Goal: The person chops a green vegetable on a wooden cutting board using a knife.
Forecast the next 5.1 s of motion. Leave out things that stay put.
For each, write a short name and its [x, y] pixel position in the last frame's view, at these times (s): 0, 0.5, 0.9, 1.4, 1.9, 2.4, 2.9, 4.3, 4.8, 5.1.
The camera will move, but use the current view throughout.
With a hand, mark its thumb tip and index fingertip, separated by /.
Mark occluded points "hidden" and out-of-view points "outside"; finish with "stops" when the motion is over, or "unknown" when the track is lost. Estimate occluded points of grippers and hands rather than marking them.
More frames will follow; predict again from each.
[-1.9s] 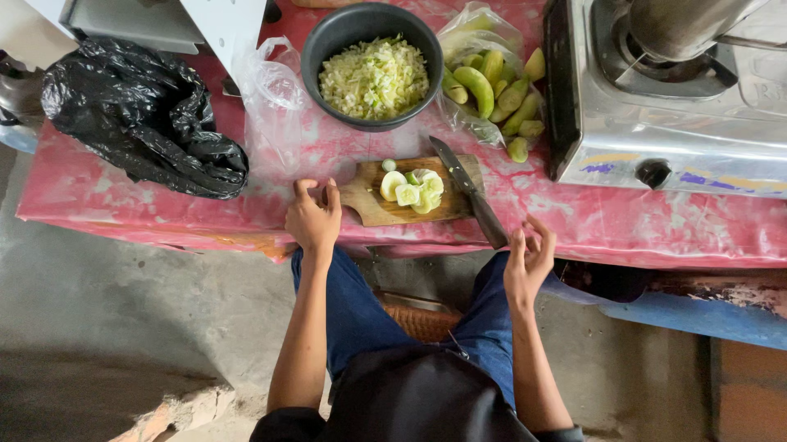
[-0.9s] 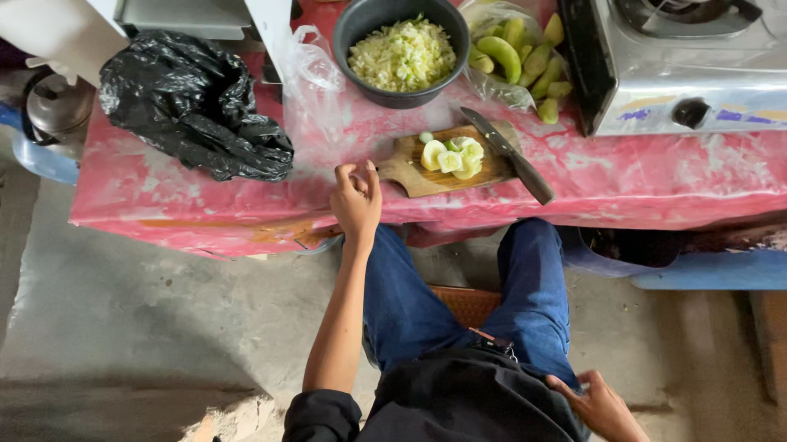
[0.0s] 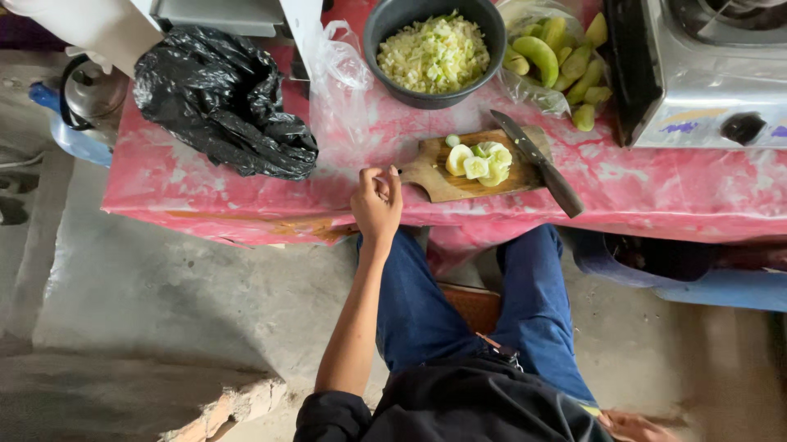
dark-handled kitchen knife: [537, 161] [537, 161] [537, 161] [537, 161] [587, 158] [559, 168] [531, 168] [552, 168] [516, 178] [508, 179]
pile of green vegetable slices: [480, 163] [480, 163] [480, 163] [480, 163] [480, 163] [502, 154] [497, 150] [485, 148] stops
left hand: [394, 169]/[383, 175] [365, 173]/[358, 183] [364, 157]/[357, 169] [496, 185]/[482, 177] [523, 191]/[507, 155] [475, 177]/[471, 142] [502, 187]/[484, 139] [483, 157]/[478, 134] [480, 152]/[476, 130] [479, 150]/[475, 133]
right hand: [610, 392]/[603, 394] [590, 399]/[588, 399] [581, 391]/[582, 387] [628, 232]/[629, 215] [580, 189]/[587, 175] [546, 213]/[557, 198] [514, 219]/[531, 190] [536, 218]/[547, 195] [504, 223]/[515, 196] [497, 225]/[507, 198]

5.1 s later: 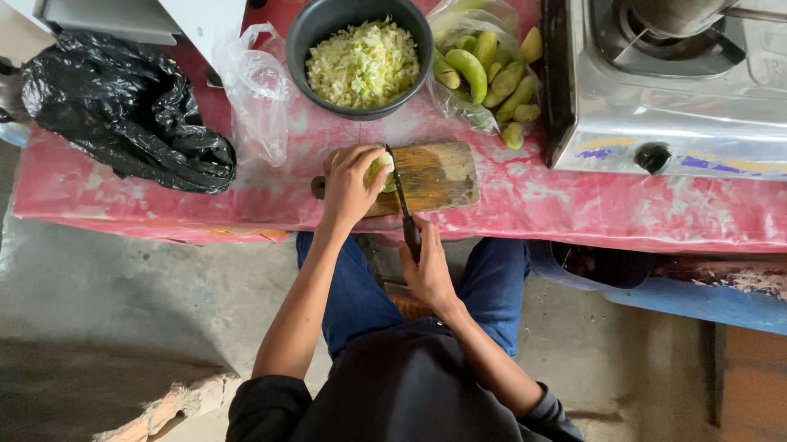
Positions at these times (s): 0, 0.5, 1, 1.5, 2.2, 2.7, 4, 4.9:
dark-handled kitchen knife: [403, 204] [448, 195] [446, 197] [442, 197] [439, 198] [427, 203] [432, 201] [437, 202]
left hand: [386, 168]/[382, 150] [387, 168]/[390, 152] [389, 182]/[385, 156] [385, 181]/[380, 157] [376, 162]/[372, 158] [384, 170]/[384, 166] [388, 173]/[384, 150] [392, 171]/[388, 153]
right hand: [405, 244]/[416, 216] [444, 234]/[459, 207] [443, 238]/[457, 211] [440, 239]/[453, 211] [438, 233]/[451, 210] [428, 240]/[438, 216] [435, 240]/[442, 215] [444, 239]/[447, 216]

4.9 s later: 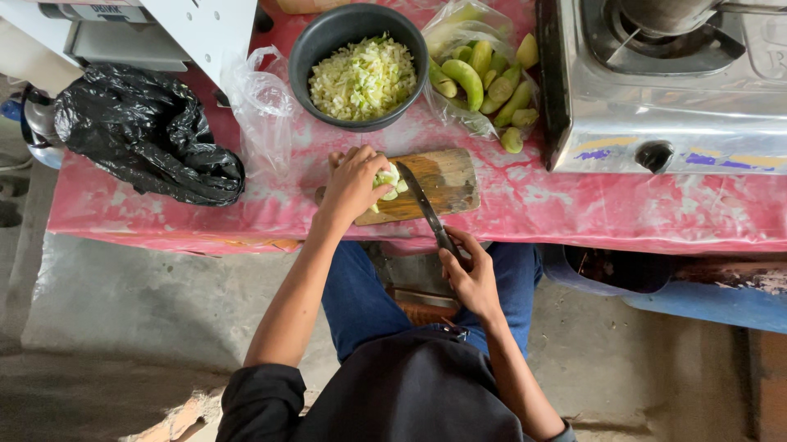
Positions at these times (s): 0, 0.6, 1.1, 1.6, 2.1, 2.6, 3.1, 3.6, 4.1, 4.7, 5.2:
dark-handled kitchen knife: [432, 217] [422, 217] [419, 219] [416, 216] [418, 218] [418, 217] [414, 224] [410, 220] [403, 224] [467, 212] [453, 223]
pile of green vegetable slices: [386, 183] [377, 187] [374, 186] [372, 187] [377, 187] [378, 189] [376, 189] [378, 190] [383, 184] [361, 185] [361, 185]
left hand: [391, 187]/[386, 171] [385, 176]/[381, 170] [374, 171]/[374, 166] [376, 172]/[376, 166] [383, 170]/[384, 164] [383, 172]/[385, 168] [379, 171]/[381, 164] [382, 174]/[386, 170] [380, 161]/[380, 157] [425, 190]/[421, 188] [426, 198]/[423, 184]
right hand: [441, 253]/[445, 230] [439, 253]/[439, 234] [433, 253]/[433, 231] [432, 245]/[427, 229] [433, 241]/[424, 235] [435, 239]/[425, 232] [433, 250]/[424, 240] [423, 236]/[412, 225] [422, 248]/[410, 243] [472, 249]/[477, 228] [458, 265]/[468, 243]

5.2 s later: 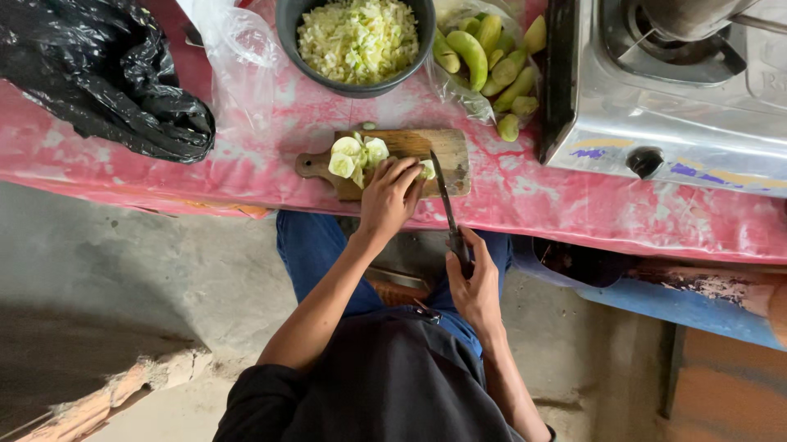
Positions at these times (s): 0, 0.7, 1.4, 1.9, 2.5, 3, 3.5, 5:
dark-handled kitchen knife: [449, 211] [441, 207] [441, 199] [442, 204] [444, 201] [440, 205] [436, 196] [433, 198]
right hand: [452, 256]/[462, 232] [443, 249]/[452, 218] [443, 235]/[452, 205] [445, 244]/[453, 213] [446, 235]/[456, 206] [441, 241]/[450, 211] [442, 230]/[447, 199] [440, 232]/[443, 199]

